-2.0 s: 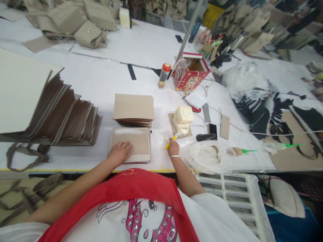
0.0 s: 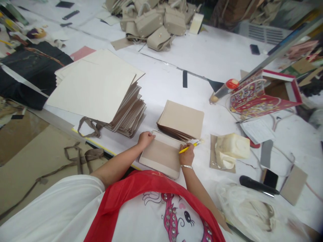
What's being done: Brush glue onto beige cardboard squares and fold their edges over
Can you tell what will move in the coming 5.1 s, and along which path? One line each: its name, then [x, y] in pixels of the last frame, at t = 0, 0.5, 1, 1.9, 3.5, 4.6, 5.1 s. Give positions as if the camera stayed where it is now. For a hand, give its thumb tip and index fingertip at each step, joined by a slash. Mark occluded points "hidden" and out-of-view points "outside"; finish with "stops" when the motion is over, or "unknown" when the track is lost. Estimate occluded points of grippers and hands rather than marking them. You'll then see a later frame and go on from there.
yellow-handled glue brush: [188, 147] [190, 147] [203, 154] [181, 159] [205, 108] [232, 182] [210, 167]
large cream panel: [95, 85] [95, 85] [95, 85] [146, 146] [171, 161] stops
beige cardboard square: [182, 119] [182, 119] [182, 119] [182, 119] [182, 119] hidden [177, 129]
left hand: [155, 136]/[152, 139] [156, 137]/[152, 140] [144, 141]/[141, 140] [135, 169]/[144, 166] [180, 142]/[185, 134] unknown
right hand: [182, 145]/[187, 144] [184, 146]/[187, 144] [193, 149]/[200, 148] [171, 161]/[173, 158] [205, 104]/[201, 109] [228, 176]/[226, 168] [202, 159]/[207, 158]

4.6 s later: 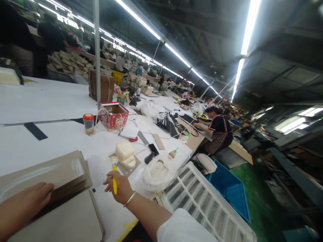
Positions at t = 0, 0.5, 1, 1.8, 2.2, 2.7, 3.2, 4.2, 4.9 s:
yellow-handled glue brush: [115, 180] [92, 190] [96, 201] [92, 200] [91, 202] [91, 202] [88, 203] [85, 203] [106, 175]
beige cardboard square: hidden [23, 202] [55, 234] [57, 232] [55, 233] [56, 232] [63, 225] [64, 225] [74, 209]
right hand: [108, 180]/[105, 176] [79, 193]/[86, 187] [89, 209]/[92, 205] [85, 208]/[88, 205] [87, 207]/[89, 204] [86, 209]/[88, 205] [85, 211]/[86, 207] [85, 213]/[84, 208] [101, 175]/[103, 173]

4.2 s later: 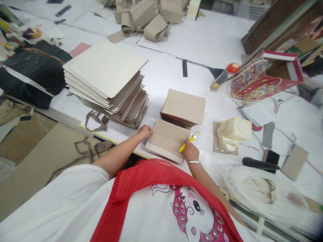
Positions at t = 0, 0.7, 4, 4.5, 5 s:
yellow-handled glue brush: [188, 142] [224, 143] [235, 170] [257, 182] [252, 187]
thin white strip: hidden hidden [218, 168] [229, 176] [230, 176]
left hand: [154, 134]/[151, 134] [164, 140]/[167, 134] unknown
right hand: [185, 147]/[185, 143] [224, 139]/[220, 138] [222, 162]/[231, 162] [244, 173]/[253, 175] [241, 179]/[249, 180]

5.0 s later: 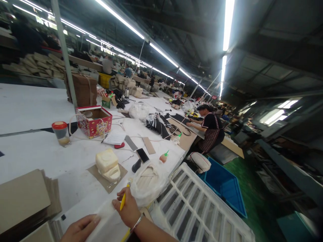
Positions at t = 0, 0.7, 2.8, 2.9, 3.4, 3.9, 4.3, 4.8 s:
yellow-handled glue brush: [124, 198] [136, 184] [111, 192] [106, 195] [51, 227] [43, 223] [44, 223] [53, 215]
thin white strip: [105, 215] [116, 206] [70, 230] [59, 237] outside outside outside outside
right hand: [114, 204]/[120, 196] [128, 188]/[133, 183] [101, 198]/[107, 188] [91, 207]/[98, 196] outside/[43, 228] [25, 238]/[37, 224] [29, 235]/[38, 223] [36, 230]/[47, 214]

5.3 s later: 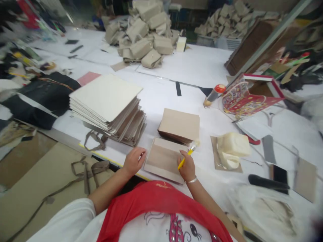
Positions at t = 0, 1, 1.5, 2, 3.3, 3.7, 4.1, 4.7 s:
yellow-handled glue brush: [187, 156] [180, 150] [194, 170] [253, 172] [204, 127] [181, 116] [207, 117] [219, 149]
large cream panel: [107, 95] [142, 140] [169, 161] [171, 164] stops
left hand: [144, 155]/[145, 152] [149, 173]/[156, 172] [164, 181]/[170, 173] [167, 180]/[173, 170] [183, 143]/[187, 138] [183, 143]/[186, 137] [183, 143]/[187, 138] [182, 137]/[184, 136]
right hand: [182, 160]/[183, 154] [169, 153]/[172, 151] [189, 171]/[191, 167] [251, 168]/[244, 168] [202, 125]/[201, 125] [177, 114]/[177, 116] [203, 114]/[202, 117] [215, 144]/[214, 145]

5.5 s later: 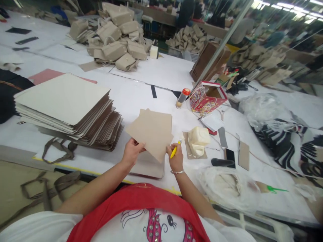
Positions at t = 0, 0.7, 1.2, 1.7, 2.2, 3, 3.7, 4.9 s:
yellow-handled glue brush: [175, 150] [170, 157] [167, 155] [167, 153] [165, 154] [165, 152] [165, 154] [164, 143]
beige cardboard square: [149, 134] [146, 154] [145, 153] [145, 154] [144, 154] [145, 153] stops
left hand: [146, 142]/[142, 137] [127, 155]/[127, 159] [128, 153]/[126, 158] [129, 154]/[126, 159] [129, 154]/[125, 158] [129, 155]/[125, 156] [131, 156]/[134, 152] [144, 165]/[146, 157]
right hand: [168, 147]/[171, 146] [164, 155]/[166, 155] [162, 154]/[164, 153] [162, 155]/[164, 153] [162, 155]/[164, 152] [161, 154]/[163, 152] [162, 155]/[163, 153] [166, 139]/[162, 140]

